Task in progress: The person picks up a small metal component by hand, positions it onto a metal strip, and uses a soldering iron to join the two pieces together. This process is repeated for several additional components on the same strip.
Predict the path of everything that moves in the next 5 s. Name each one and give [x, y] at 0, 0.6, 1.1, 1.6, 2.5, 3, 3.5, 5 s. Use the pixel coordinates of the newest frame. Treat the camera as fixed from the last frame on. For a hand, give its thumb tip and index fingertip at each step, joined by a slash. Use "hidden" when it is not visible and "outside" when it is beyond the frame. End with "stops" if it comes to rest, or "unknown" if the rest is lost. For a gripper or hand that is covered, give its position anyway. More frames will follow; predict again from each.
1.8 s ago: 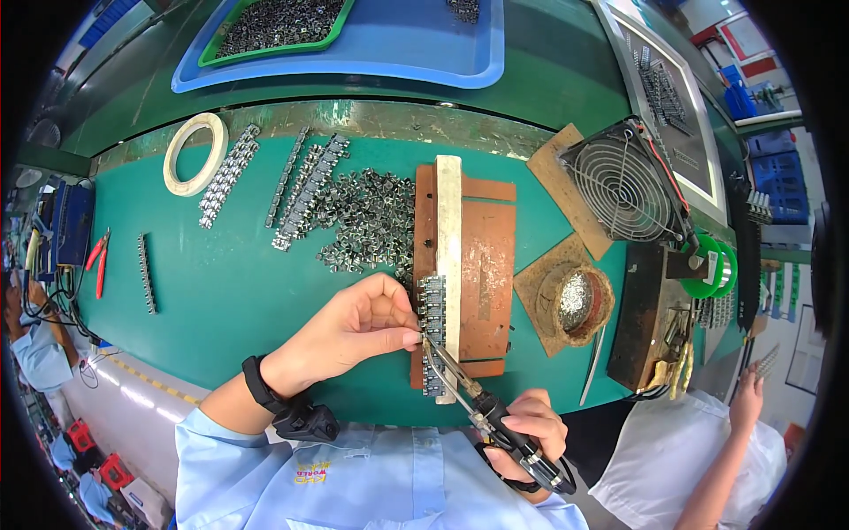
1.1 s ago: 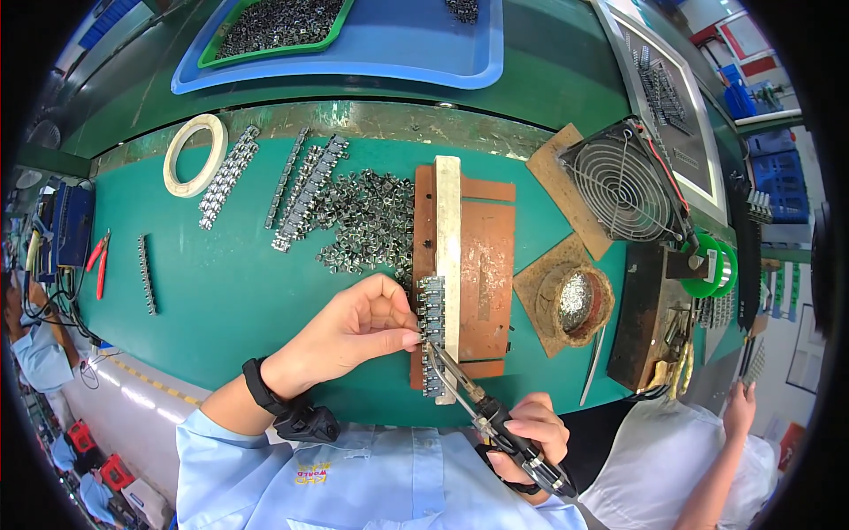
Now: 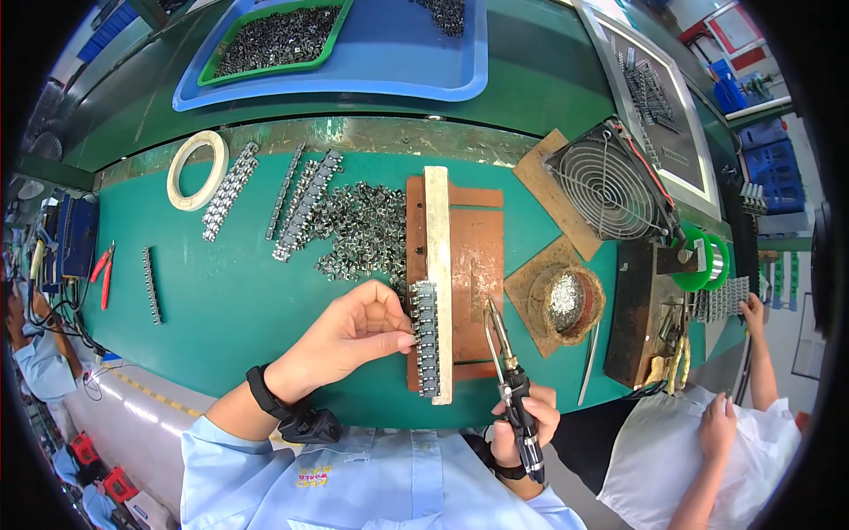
soldering iron: [513, 387] [512, 387] [512, 387] [510, 386] [508, 385] [511, 386] [489, 423] [488, 423]
small metal component: hidden [371, 275] [397, 328] [405, 356] [414, 351] [415, 351] [419, 352] hidden
left hand: [407, 341]/[400, 319] [357, 283]/[361, 272] [385, 332]/[385, 324] [398, 358]/[396, 351] [406, 352]/[402, 317] [406, 351]/[403, 322] [409, 350]/[403, 324] unknown
right hand: [492, 428]/[530, 399] [490, 423]/[524, 400] [491, 421]/[523, 399] [489, 421]/[522, 399] [488, 421]/[520, 400] [491, 423]/[523, 400] [476, 454]/[504, 430] [479, 454]/[502, 429]

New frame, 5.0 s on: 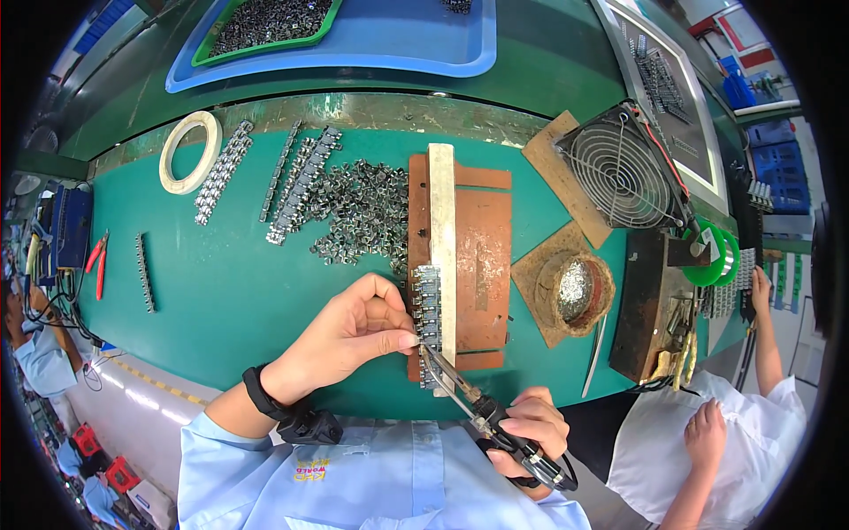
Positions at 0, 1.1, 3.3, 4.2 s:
soldering iron: [491, 416] [533, 381] [520, 375] [488, 421]
right hand: [481, 448]/[505, 422] [510, 413]/[544, 393] [497, 407]/[530, 385] [478, 452]/[503, 427]

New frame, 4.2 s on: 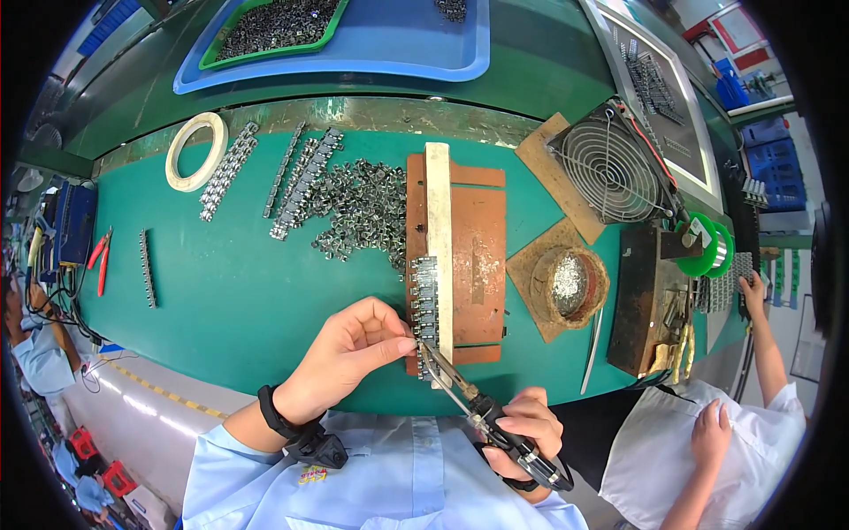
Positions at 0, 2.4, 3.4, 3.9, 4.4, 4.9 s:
soldering iron: [487, 415] [557, 402] [511, 368] [514, 370] stops
left hand: [411, 347]/[402, 336] [411, 344]/[403, 335] [334, 273]/[336, 265] [392, 357]/[392, 350] [407, 359]/[400, 343] [410, 357]/[404, 327]
right hand: [477, 447]/[501, 420] [521, 447]/[557, 413] [490, 404]/[524, 378] [493, 404]/[526, 378] stops

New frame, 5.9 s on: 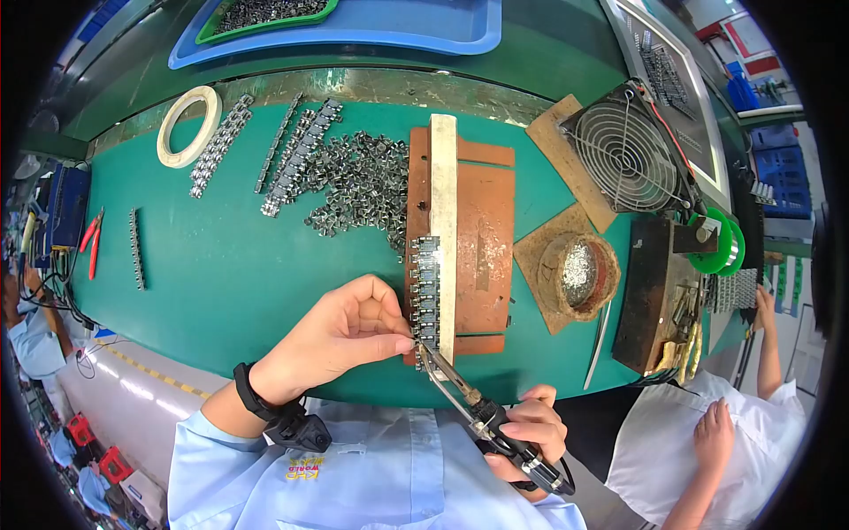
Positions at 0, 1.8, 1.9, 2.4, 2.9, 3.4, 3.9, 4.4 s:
soldering iron: [490, 420] [485, 421] [521, 412] [528, 372] [491, 410] [489, 408] [490, 412] [571, 386]
right hand: [477, 454]/[507, 428] [481, 461]/[508, 427] [493, 452]/[528, 419] [508, 411]/[546, 381] [478, 457]/[508, 418] [477, 446]/[504, 416] [477, 449]/[504, 420] [538, 418]/[578, 393]

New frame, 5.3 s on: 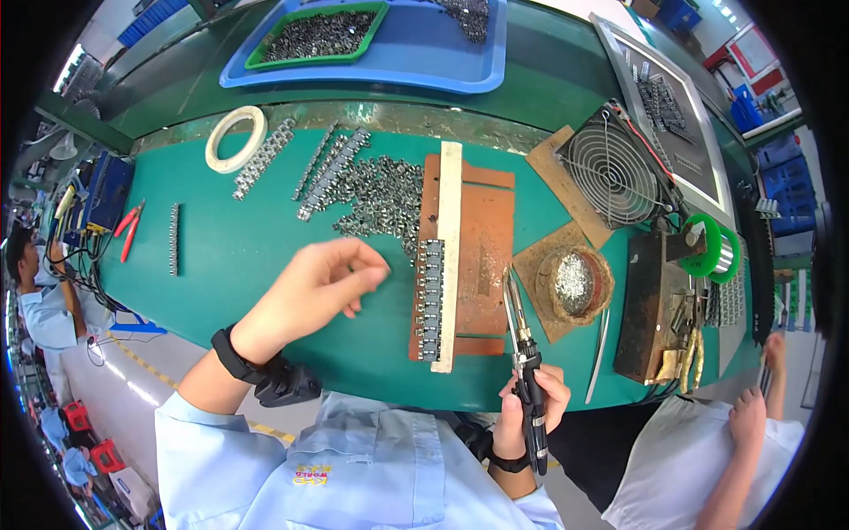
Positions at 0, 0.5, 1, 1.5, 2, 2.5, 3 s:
small metal component: hidden hidden hidden [402, 350] [422, 346] stops
left hand: [376, 275]/[378, 274] [363, 266]/[364, 251] [353, 280]/[355, 267] [389, 353]/[398, 346] [416, 347]/[413, 344] stops

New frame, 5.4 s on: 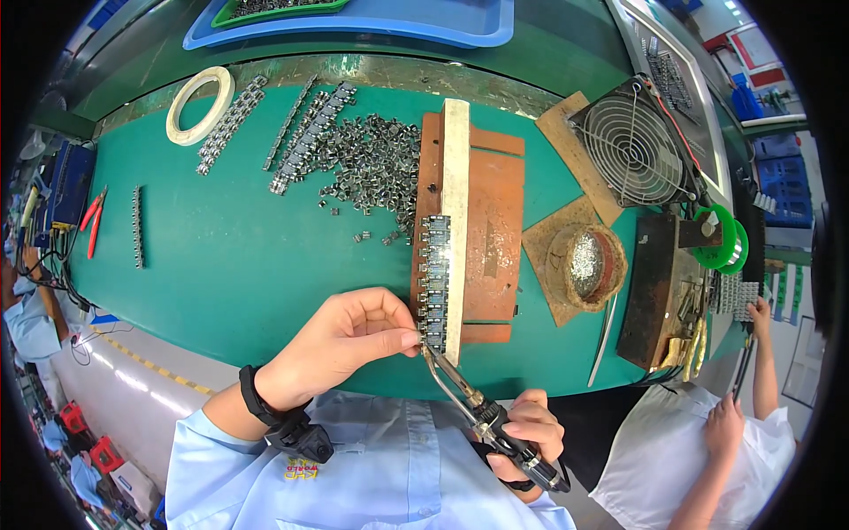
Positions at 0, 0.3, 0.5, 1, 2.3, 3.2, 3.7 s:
soldering iron: [490, 419] [487, 422] [530, 412] [547, 356] [496, 393] stops
left hand: [414, 336]/[413, 333] [413, 337]/[413, 333] [413, 337]/[413, 334] [394, 322]/[397, 323] [417, 310]/[421, 317] stops
right hand: [479, 457]/[506, 428] [476, 456]/[504, 428] [497, 454]/[535, 421] [522, 399]/[560, 363] [484, 436]/[516, 402] unknown

